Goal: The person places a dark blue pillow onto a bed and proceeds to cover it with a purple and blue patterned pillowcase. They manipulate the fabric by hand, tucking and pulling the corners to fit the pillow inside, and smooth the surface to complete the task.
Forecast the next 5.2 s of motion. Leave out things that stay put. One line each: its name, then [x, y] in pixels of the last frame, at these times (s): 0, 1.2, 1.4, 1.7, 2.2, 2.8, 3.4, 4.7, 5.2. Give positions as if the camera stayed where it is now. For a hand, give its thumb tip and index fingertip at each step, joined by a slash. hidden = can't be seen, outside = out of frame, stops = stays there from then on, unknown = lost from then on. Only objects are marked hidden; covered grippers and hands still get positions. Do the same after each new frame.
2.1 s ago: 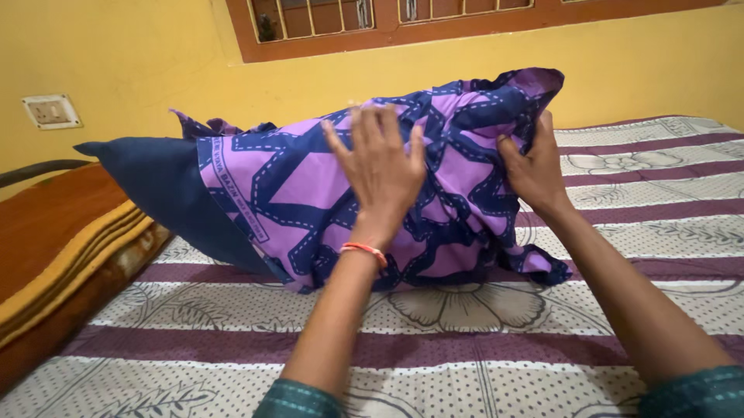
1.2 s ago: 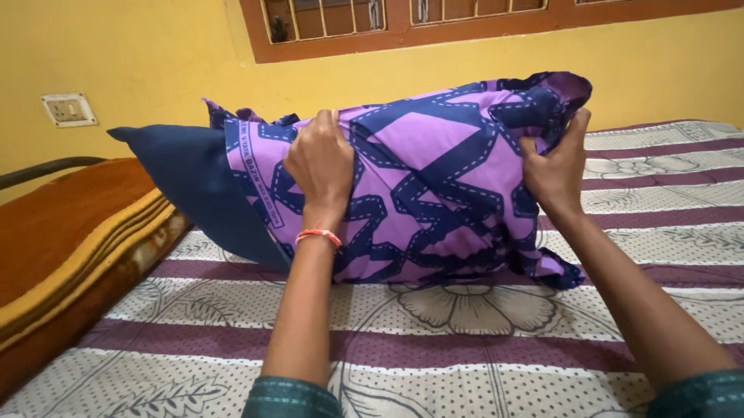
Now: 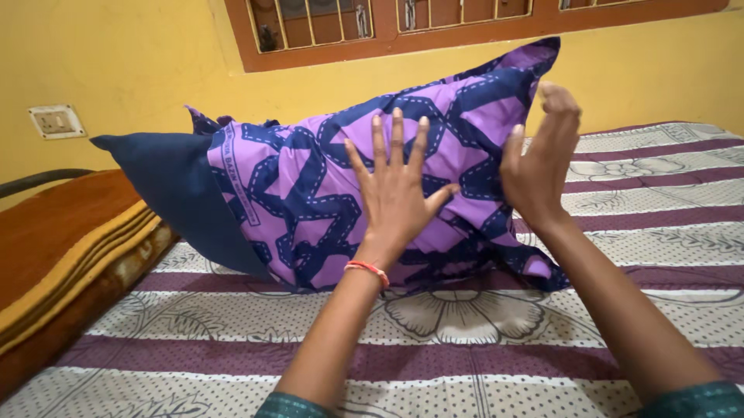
dark blue pillow: [184, 192] [209, 179] [201, 181] [208, 182] [256, 200] [272, 198] [273, 195] [297, 208] [294, 209]
purple and blue patterned pillowcase: [378, 186] [390, 178] [383, 176] [386, 181] [400, 185] [403, 197] [407, 199] [442, 198] [441, 202]
left hand: [457, 189]/[425, 117] [414, 238]/[427, 219] [416, 235]/[424, 227] [385, 238]/[392, 227] [348, 225]/[351, 216] [371, 227]/[373, 203] [321, 227]/[285, 221] [365, 229]/[355, 223] [344, 237]/[336, 237]
right hand: [510, 129]/[537, 91] [495, 185]/[492, 188] [498, 182]/[492, 199] [505, 184]/[498, 200] [496, 188]/[483, 197] [472, 214]/[484, 208] [506, 212]/[503, 225] [541, 205]/[539, 179] [561, 216]/[579, 201]

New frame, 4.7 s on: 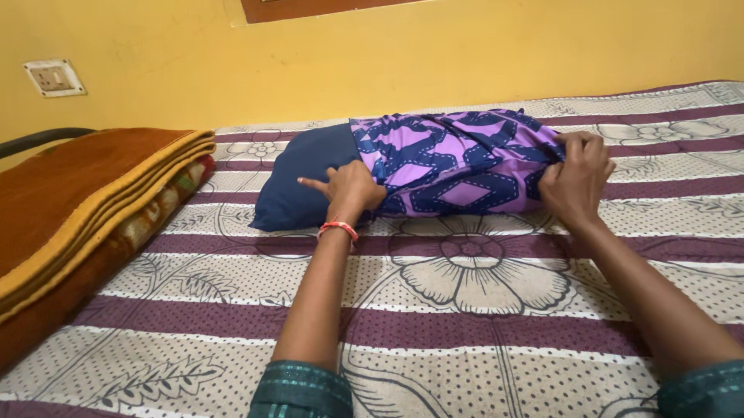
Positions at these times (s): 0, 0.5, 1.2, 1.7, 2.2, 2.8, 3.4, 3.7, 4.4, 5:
dark blue pillow: [305, 172] [301, 173] [301, 168] [303, 180] [295, 185] [300, 174] [287, 186] [289, 186] [194, 185] [179, 194]
purple and blue patterned pillowcase: [456, 163] [454, 167] [456, 174] [468, 170] [445, 170] [447, 177] [436, 148] [435, 151] [401, 115] [398, 140]
left hand: [374, 194]/[365, 188] [352, 203]/[344, 202] [343, 184]/[346, 189] [377, 173]/[368, 164] [340, 192]/[345, 186] [353, 211]/[346, 217] [467, 188]/[471, 154] [406, 171]/[400, 135] [326, 75]/[320, 79] [362, 91]/[358, 84]
right hand: [560, 171]/[560, 144] [579, 184]/[599, 168] [592, 171]/[575, 170] [567, 185]/[568, 194] [568, 194]/[563, 199] [546, 227]/[531, 232] [529, 144]/[529, 146] [506, 149]/[523, 144] [478, 92]/[517, 51] [496, 92]/[539, 31]

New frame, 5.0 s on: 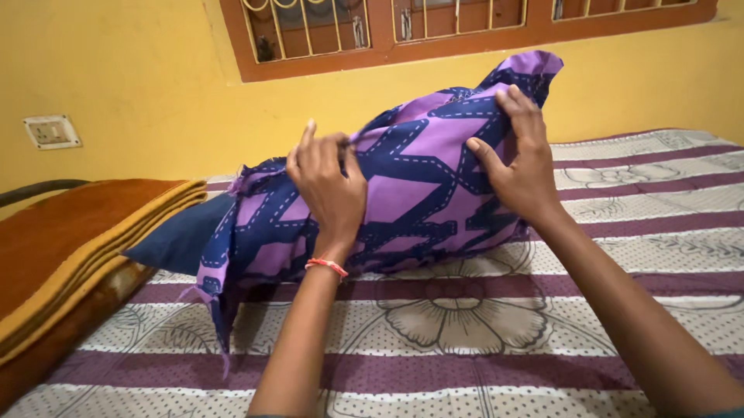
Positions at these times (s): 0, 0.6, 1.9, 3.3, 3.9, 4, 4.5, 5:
dark blue pillow: [180, 238] [182, 246] [184, 244] [184, 256] [187, 256] [187, 256] [186, 250] [190, 246]
purple and blue patterned pillowcase: [384, 186] [367, 199] [366, 195] [372, 206] [368, 208] [368, 208] [358, 208] [359, 204]
left hand: [351, 144]/[348, 138] [432, 175]/[431, 168] [432, 182]/[440, 172] [460, 190]/[503, 148] [473, 189]/[492, 152] [477, 189]/[492, 151] [477, 131]/[477, 116] [446, 111]/[442, 112]
right hand: [470, 144]/[502, 94] [449, 181]/[473, 138] [424, 242]/[425, 237] [521, 117]/[524, 121] [490, 136]/[505, 140] [488, 138]/[500, 145] [492, 154]/[496, 148] [504, 167]/[509, 161]

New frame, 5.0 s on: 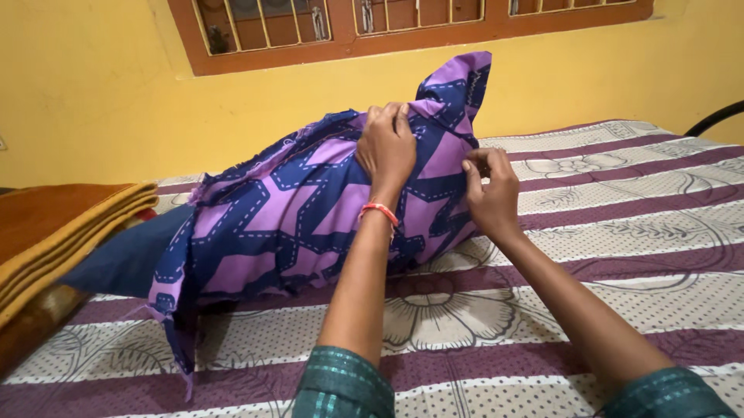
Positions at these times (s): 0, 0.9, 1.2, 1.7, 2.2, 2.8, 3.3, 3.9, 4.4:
dark blue pillow: [130, 258] [124, 247] [125, 245] [125, 246] [128, 232] [130, 236] [129, 261] [128, 261] [143, 235]
purple and blue patterned pillowcase: [320, 203] [316, 200] [315, 197] [315, 201] [317, 195] [319, 198] [326, 211] [330, 213] [353, 199]
left hand: [405, 106]/[402, 106] [419, 151]/[439, 116] [421, 135]/[426, 129] [427, 134]/[413, 136] [438, 118]/[425, 125] [414, 119]/[401, 125] [424, 116]/[423, 115] [397, 131]/[401, 119] [378, 167]/[342, 132]
right hand: [464, 161]/[469, 155] [448, 186]/[448, 180] [451, 179]/[456, 169] [453, 191]/[442, 166] [451, 191]/[449, 179] [455, 176]/[449, 153] [465, 146]/[475, 108] [465, 143]/[479, 113] [485, 141]/[503, 122]

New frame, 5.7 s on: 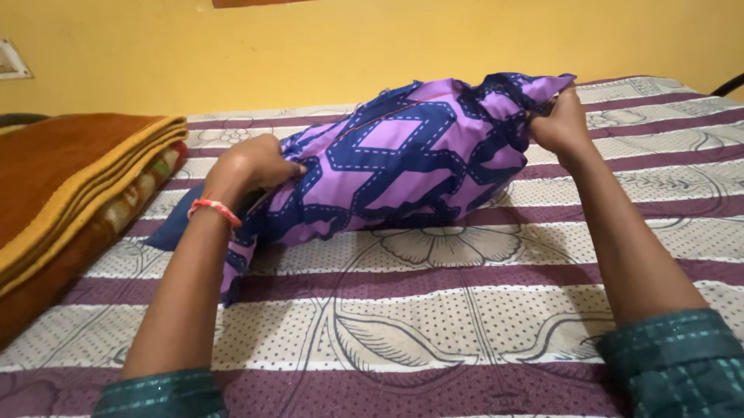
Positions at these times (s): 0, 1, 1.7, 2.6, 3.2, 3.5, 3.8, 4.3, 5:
dark blue pillow: [177, 223] [148, 233] [232, 211] [143, 261] [168, 238] [177, 235] [169, 240] [157, 258] [273, 235]
purple and blue patterned pillowcase: [389, 157] [377, 166] [402, 191] [404, 194] [418, 201] [418, 194] [411, 193] [407, 189] [438, 186]
left hand: [304, 172]/[273, 169] [308, 151]/[279, 141] [321, 141]/[308, 140] [290, 141]/[286, 143] [286, 148]/[281, 155] unknown
right hand: [524, 116]/[541, 82] [527, 124]/[521, 98] [578, 174]/[554, 139] [581, 166]/[545, 157] [561, 174]/[542, 165] [557, 172]/[541, 164] [550, 171]/[537, 165] [523, 156]/[526, 128] [576, 155]/[574, 141]

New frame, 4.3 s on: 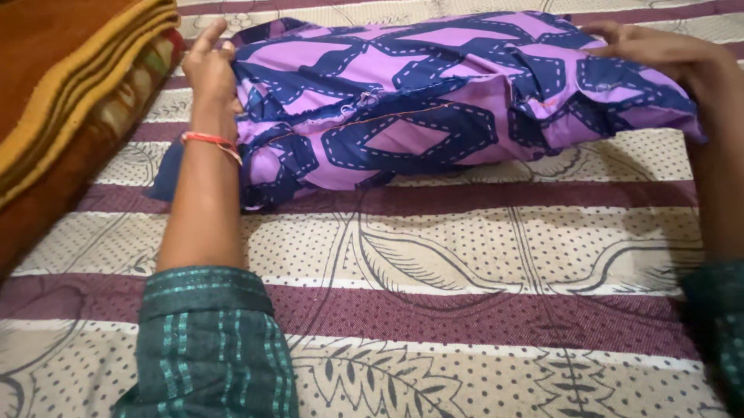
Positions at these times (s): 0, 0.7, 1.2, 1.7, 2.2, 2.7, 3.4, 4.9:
dark blue pillow: [169, 172] [288, 151] [264, 139] [345, 111] [486, 109] [469, 124] [408, 99] [484, 116]
purple and blue patterned pillowcase: [436, 99] [472, 95] [470, 91] [498, 66] [541, 29] [558, 24] [552, 41] [559, 28]
left hand: [229, 50]/[224, 24] [282, 49]/[280, 36] [250, 80]/[253, 107] [314, 71]/[311, 95] [492, 134]/[465, 174] [483, 210]/[500, 104] [520, 159]/[523, 98] [477, 175]/[487, 145]
right hand: [580, 57]/[588, 19] [643, 57]/[645, 38] [459, 168]/[418, 72] [519, 59]/[517, 51] [621, 31]/[630, 19] [502, 74]/[526, 50] [501, 73]/[509, 83] [544, 83]/[560, 85]

